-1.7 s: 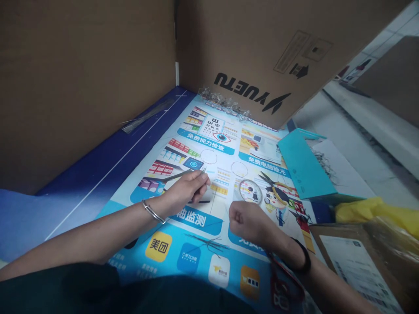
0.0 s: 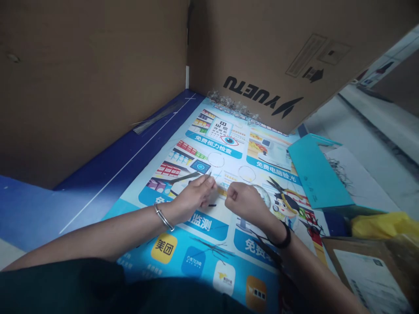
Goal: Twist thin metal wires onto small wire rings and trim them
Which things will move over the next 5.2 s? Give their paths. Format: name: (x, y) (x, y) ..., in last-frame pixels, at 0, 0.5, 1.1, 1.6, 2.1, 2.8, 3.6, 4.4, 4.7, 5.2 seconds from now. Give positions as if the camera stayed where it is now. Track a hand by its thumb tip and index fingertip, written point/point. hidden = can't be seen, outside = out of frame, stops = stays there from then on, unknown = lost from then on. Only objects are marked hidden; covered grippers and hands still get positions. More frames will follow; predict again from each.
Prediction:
bundle of short thin wires: (211, 180) (218, 185) (191, 152) (185, 151) (197, 160) (199, 165) (210, 175) stops
small bunch of thin wires: (214, 249) (214, 249) (214, 249) (214, 249) (214, 249) (214, 249) (218, 242) (221, 240) (239, 217) (243, 224)
left hand: (215, 177)/(215, 190) (224, 188)/(218, 199) (196, 150)/(197, 164) (189, 144)/(191, 159) (200, 158)/(200, 171) (203, 163)/(202, 176) (213, 174)/(213, 185) stops
right hand: (232, 198)/(230, 200) (222, 198)/(221, 200) (192, 219)/(189, 223) (172, 225)/(173, 233) (228, 245)/(228, 247) (224, 245)/(224, 242) (226, 252)/(225, 245) (225, 242)/(223, 239) (241, 226)/(242, 225) (237, 226)/(236, 221)

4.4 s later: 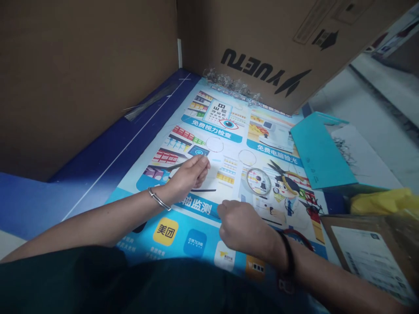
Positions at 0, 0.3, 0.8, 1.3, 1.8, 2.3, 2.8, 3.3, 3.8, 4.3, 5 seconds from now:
bundle of short thin wires: (206, 160) (204, 160) (205, 162) (229, 194) (238, 205) (227, 179) (213, 179) (237, 171) (236, 179) (231, 173) (232, 177)
small bunch of thin wires: (221, 222) (239, 200) (244, 207) (238, 206) (248, 213) (240, 219) (234, 229) (228, 239) stops
left hand: (209, 156)/(208, 168) (208, 156)/(208, 168) (210, 158)/(209, 169) (232, 196)/(229, 198) (248, 209)/(252, 211) (233, 180)/(233, 185) (222, 174)/(226, 179) (242, 172)/(235, 182) (241, 192)/(246, 197) (235, 169)/(240, 162) (238, 183)/(233, 175)
right hand: (225, 223)/(224, 221) (241, 208)/(242, 207) (237, 209)/(236, 204) (235, 211)/(235, 210) (233, 213)/(233, 214) (248, 223)/(243, 226) (230, 245)/(223, 243) (244, 172)/(237, 181) (240, 177)/(233, 180) (235, 178)/(234, 182) (236, 180)/(233, 181)

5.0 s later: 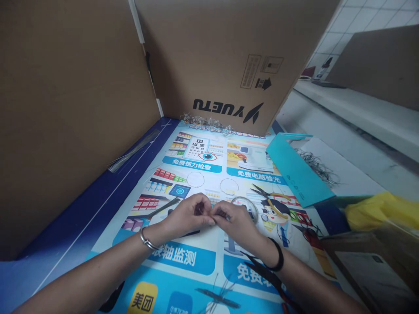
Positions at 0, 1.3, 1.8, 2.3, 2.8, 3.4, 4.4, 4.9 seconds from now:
bundle of short thin wires: (211, 215) (192, 248) (186, 261) (179, 261) stops
bundle of straight dark wires: (165, 206) (165, 206) (165, 206) (167, 205) (189, 214) (205, 220) (209, 212) (218, 187)
left hand: (215, 221)/(209, 212) (178, 254)/(184, 258) (177, 272)/(178, 269) (163, 208)/(162, 204) (182, 213)/(181, 217) (195, 218)/(196, 218) (192, 214)/(193, 217) (209, 188)/(208, 192)
right hand: (214, 217)/(212, 218) (209, 252)/(202, 253) (211, 243)/(204, 242) (213, 244)/(205, 241) (215, 234)/(216, 240) (214, 218)/(216, 224) (221, 211)/(220, 217) (230, 193)/(228, 197)

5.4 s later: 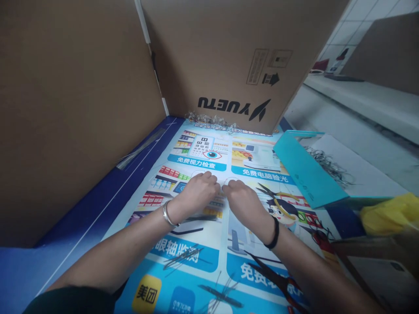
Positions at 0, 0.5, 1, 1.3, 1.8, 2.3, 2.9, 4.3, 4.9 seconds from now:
bundle of straight dark wires: (221, 189) (221, 188) (223, 186) (223, 186) (223, 187) (222, 191) (199, 218) (207, 203) (212, 201)
left hand: (211, 190)/(211, 193) (209, 186)/(211, 191) (223, 185)/(220, 184) (225, 185)/(222, 185) (225, 185)/(221, 184) (223, 190)/(220, 189) (189, 196)/(190, 192) (192, 208)/(195, 211) (201, 205)/(203, 208)
right hand: (230, 194)/(227, 196) (230, 189)/(226, 196) (224, 186)/(226, 186) (224, 186)/(227, 187) (223, 186)/(227, 187) (221, 190)/(224, 192) (214, 219)/(214, 221) (224, 207)/(219, 209) (224, 205)/(219, 207)

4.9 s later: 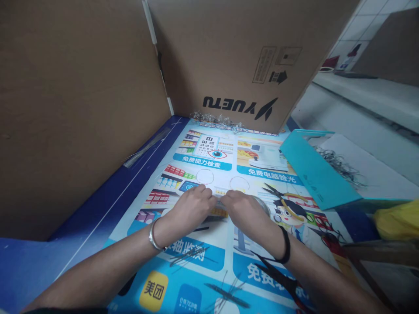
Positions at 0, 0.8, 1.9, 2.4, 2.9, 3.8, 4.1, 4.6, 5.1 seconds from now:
bundle of straight dark wires: (218, 200) (218, 196) (206, 219) (204, 219) (205, 218) (216, 217) (217, 214) (217, 203) (217, 202)
left hand: (207, 204)/(209, 207) (215, 194)/(213, 194) (192, 187)/(194, 188) (187, 186)/(187, 189) unknown
right hand: (230, 204)/(225, 206) (220, 195)/(221, 194) (221, 219)/(220, 220) (223, 218)/(224, 222) (223, 219)/(225, 222) (229, 217)/(225, 223) (231, 213)/(230, 222) (232, 210)/(226, 215) (226, 203)/(223, 208)

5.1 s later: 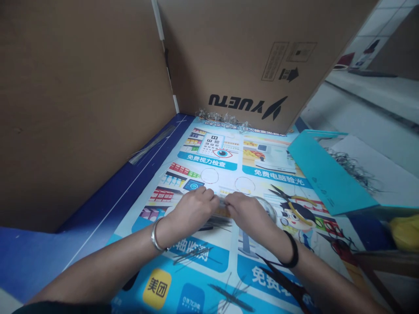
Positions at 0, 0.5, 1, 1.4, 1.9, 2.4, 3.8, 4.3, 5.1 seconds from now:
bundle of straight dark wires: (222, 202) (220, 201) (221, 201) (217, 212) (210, 218) (211, 218) (218, 217) (220, 207) (220, 202)
left hand: (208, 203)/(211, 206) (218, 195)/(218, 197) (223, 195)/(220, 200) (209, 192)/(210, 195) (187, 187)/(188, 190) (198, 190)/(194, 191) (205, 213)/(202, 219) (209, 212)/(207, 220) (215, 201)/(216, 201)
right hand: (232, 204)/(228, 209) (222, 201)/(226, 201) (222, 199)/(226, 201) (223, 211)/(224, 215) (229, 223)/(226, 225) (231, 220)/(228, 221) (228, 219)/(229, 221) (232, 212)/(228, 219) (223, 202)/(226, 202)

